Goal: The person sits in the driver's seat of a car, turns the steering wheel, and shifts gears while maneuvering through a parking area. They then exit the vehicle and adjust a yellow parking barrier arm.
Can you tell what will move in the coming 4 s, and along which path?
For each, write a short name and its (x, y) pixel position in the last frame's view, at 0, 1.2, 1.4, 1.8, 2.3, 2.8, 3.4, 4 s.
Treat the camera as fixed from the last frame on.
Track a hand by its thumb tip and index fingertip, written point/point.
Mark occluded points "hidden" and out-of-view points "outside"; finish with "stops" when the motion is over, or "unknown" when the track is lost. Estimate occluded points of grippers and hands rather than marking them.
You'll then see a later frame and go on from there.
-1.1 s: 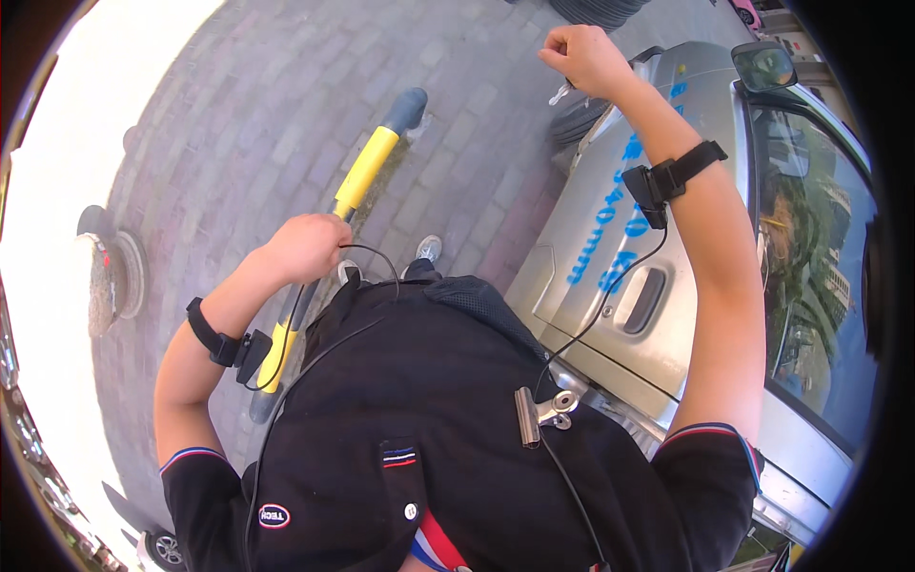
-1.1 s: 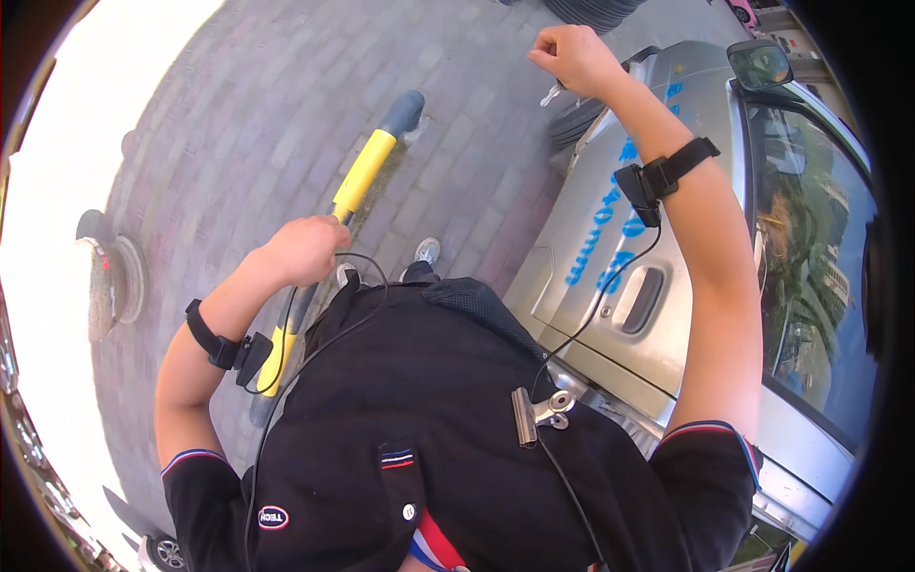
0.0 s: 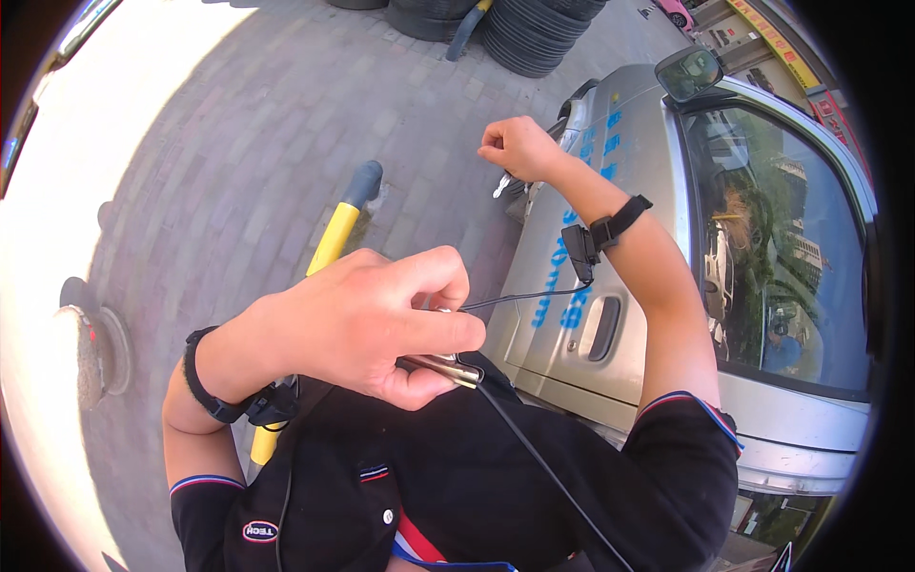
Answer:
small bunch of keys: (503, 184) hidden hidden (481, 483) hidden hidden hidden hidden
left hand: (430, 370)/(449, 344) (335, 524)/(394, 539) (328, 497)/(386, 495) (411, 412)/(425, 408) (416, 409)/(428, 409) (426, 412)/(451, 410) (407, 416)/(414, 416) (427, 404)/(460, 388)
right hand: (484, 152)/(491, 153) (466, 456)/(488, 461) (453, 477)/(474, 488) (469, 453)/(463, 458) (479, 452)/(481, 443) (405, 345)/(406, 336) (481, 425)/(488, 429) (458, 443)/(472, 452)

